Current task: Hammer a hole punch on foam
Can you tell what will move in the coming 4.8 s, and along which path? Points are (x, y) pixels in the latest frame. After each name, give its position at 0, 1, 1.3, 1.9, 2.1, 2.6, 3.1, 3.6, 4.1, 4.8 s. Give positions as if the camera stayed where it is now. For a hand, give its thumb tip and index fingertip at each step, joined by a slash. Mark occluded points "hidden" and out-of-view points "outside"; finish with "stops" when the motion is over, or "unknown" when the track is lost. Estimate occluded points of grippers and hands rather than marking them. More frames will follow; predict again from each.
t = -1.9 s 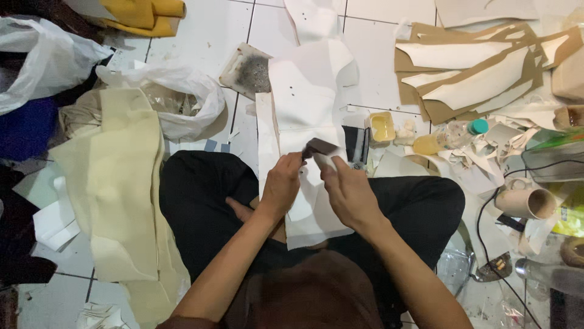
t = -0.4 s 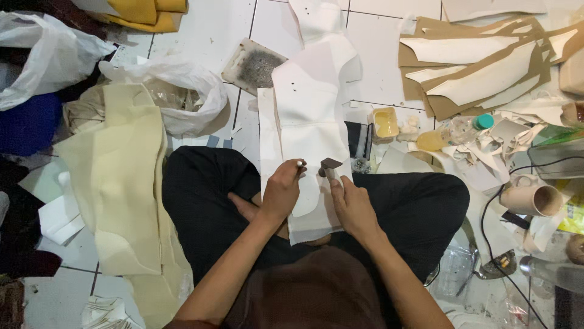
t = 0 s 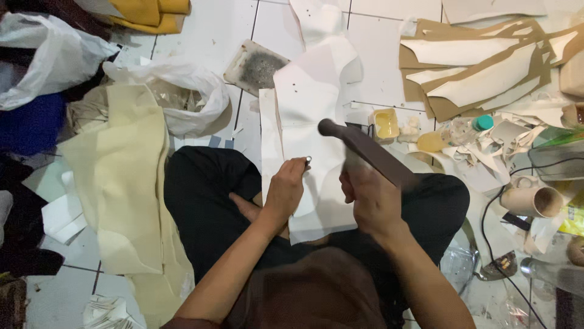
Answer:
hammer with pale handle: (360, 157) (323, 172) (315, 164) (349, 151) (366, 151) (360, 204) (324, 159) (314, 149) (302, 140) (364, 153)
metal hole punch rod: (308, 163) (286, 165) (280, 159) (270, 153) (281, 127) (288, 148) (287, 143) (282, 138) (281, 138) (277, 140)
white foam-backed shoe upper: (315, 137) (314, 142) (312, 138) (314, 145) (316, 143) (308, 197) (305, 200) stops
left hand: (308, 170)/(308, 167) (292, 172)/(294, 170) (287, 175)/(288, 177) (274, 163)/(279, 161) (287, 137)/(293, 141) (291, 166)/(288, 176) (301, 157)/(289, 154) (298, 167)/(286, 140) (300, 169)/(285, 138) (298, 174)/(279, 137)
right hand: (343, 168)/(338, 192) (329, 182)/(325, 179) (326, 177)/(321, 171) (350, 163)/(343, 174) (343, 166)/(366, 153) (336, 222)/(345, 225) (316, 172)/(321, 161) (312, 157)/(311, 149) (307, 148)/(313, 162) (356, 170)/(352, 183)

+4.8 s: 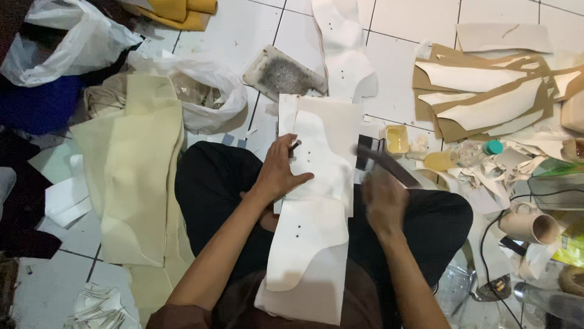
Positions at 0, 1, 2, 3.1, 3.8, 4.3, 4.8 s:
hammer with pale handle: (381, 166) (416, 273) stops
metal hole punch rod: (294, 146) (288, 159) (285, 124) (286, 116) (265, 147) (265, 146) (265, 139)
white foam-backed shoe upper: (315, 203) (317, 225) (313, 185) (332, 206) (329, 219) (326, 215) (327, 208)
left hand: (312, 181)/(297, 144) (324, 175)/(312, 179) (316, 148)/(299, 147) (338, 151)/(302, 130) (310, 197)/(275, 179) (311, 189)/(277, 178) (312, 173)/(275, 168)
right hand: (372, 182)/(365, 195) (304, 199)/(331, 158) (342, 161)/(334, 161) (371, 194)/(358, 213) (384, 206)/(366, 216) (380, 200)/(363, 215) (349, 232)/(351, 219)

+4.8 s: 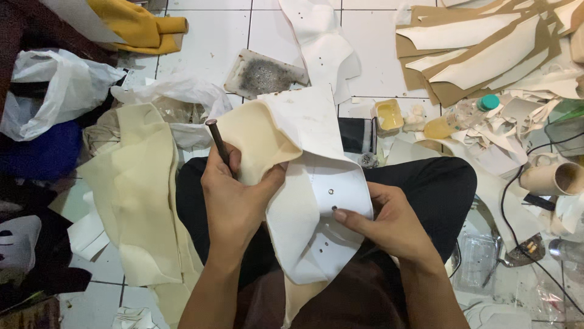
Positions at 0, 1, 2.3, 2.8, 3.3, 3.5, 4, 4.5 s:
metal hole punch rod: (220, 144) (239, 170) (230, 200) (226, 212) (227, 211) (234, 213) (214, 204) (244, 188)
white foam-backed shoe upper: (301, 201) (297, 176) (296, 173) (290, 169) (288, 168) (293, 169) (290, 178) (301, 204)
left hand: (277, 169)/(237, 171) (272, 169)/(261, 170) (283, 218)/(250, 209) (280, 219)/(244, 218) (280, 219)/(245, 216) (285, 224)/(252, 219) (258, 203)/(231, 210) (279, 203)/(256, 204)
right hand: (329, 222)/(333, 207) (325, 196)/(330, 163) (339, 207)/(339, 206) (319, 226)/(320, 204) (320, 224)/(319, 209) (324, 225)/(322, 214) (311, 223)/(302, 225) (333, 192)/(319, 192)

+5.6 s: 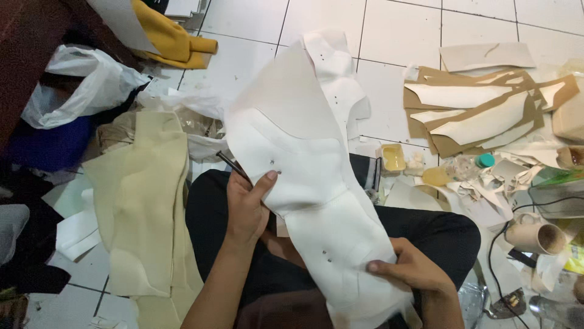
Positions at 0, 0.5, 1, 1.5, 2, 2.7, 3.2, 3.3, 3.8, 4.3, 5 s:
metal hole punch rod: (234, 167) (212, 169) (224, 193) (163, 227) (154, 225) (136, 221) (285, 184) (296, 179) (276, 163) hidden hidden
white foam-backed shoe upper: (315, 192) (309, 170) (355, 84) outside (336, 77) stops
white foam-backed shoe upper: (148, 205) (148, 205) (148, 205) (148, 205) (145, 213) (149, 177) (287, 212) (287, 213) (293, 210) (301, 223) (306, 229)
left hand: (275, 177)/(268, 156) (245, 161)/(229, 147) (233, 183)/(239, 195) (170, 217)/(176, 211) (184, 200)/(149, 195) (156, 217)/(156, 220) (294, 190)/(286, 187) (304, 193)/(295, 183) (301, 179)/(272, 164) (292, 189)/(285, 187) (307, 189)/(298, 192)
right hand: (370, 272)/(365, 271) (412, 256)/(395, 224) unknown

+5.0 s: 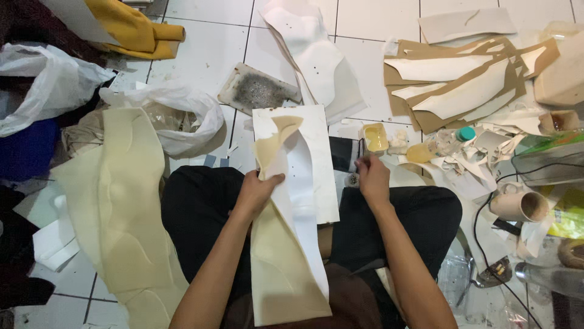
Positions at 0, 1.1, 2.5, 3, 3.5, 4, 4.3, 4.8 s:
right hand: (360, 167)/(360, 166) (295, 167)/(297, 162) (303, 171)/(302, 165) (354, 159)/(361, 160) (359, 179)/(360, 179) (354, 169)/(357, 167) (309, 174)/(310, 168) (296, 173)/(300, 174)

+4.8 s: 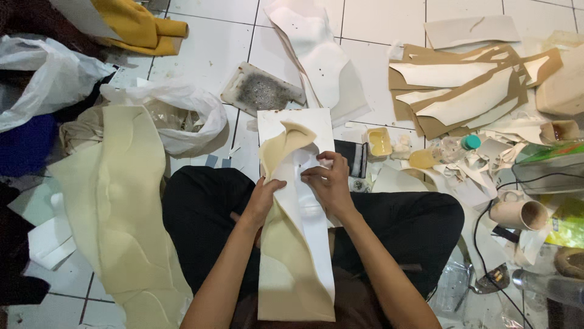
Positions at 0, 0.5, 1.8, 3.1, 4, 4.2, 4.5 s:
metal hole punch rod: hidden hidden (255, 184) (248, 206) (255, 209) stops
white foam-backed shoe upper: (295, 220) (295, 220) (288, 195) (276, 202) (271, 160) stops
left hand: (286, 185)/(284, 181) (284, 186)/(282, 182) (280, 194)/(249, 181) (280, 215)/(257, 204) (287, 207)/(276, 197) (290, 207)/(280, 196) (292, 210)/(284, 198)
right hand: (303, 179)/(306, 179) (305, 181)/(325, 166) (360, 191)/(363, 188) (359, 191)/(362, 184) (321, 206)/(323, 205) (317, 212)/(318, 208) (316, 217)/(316, 211)

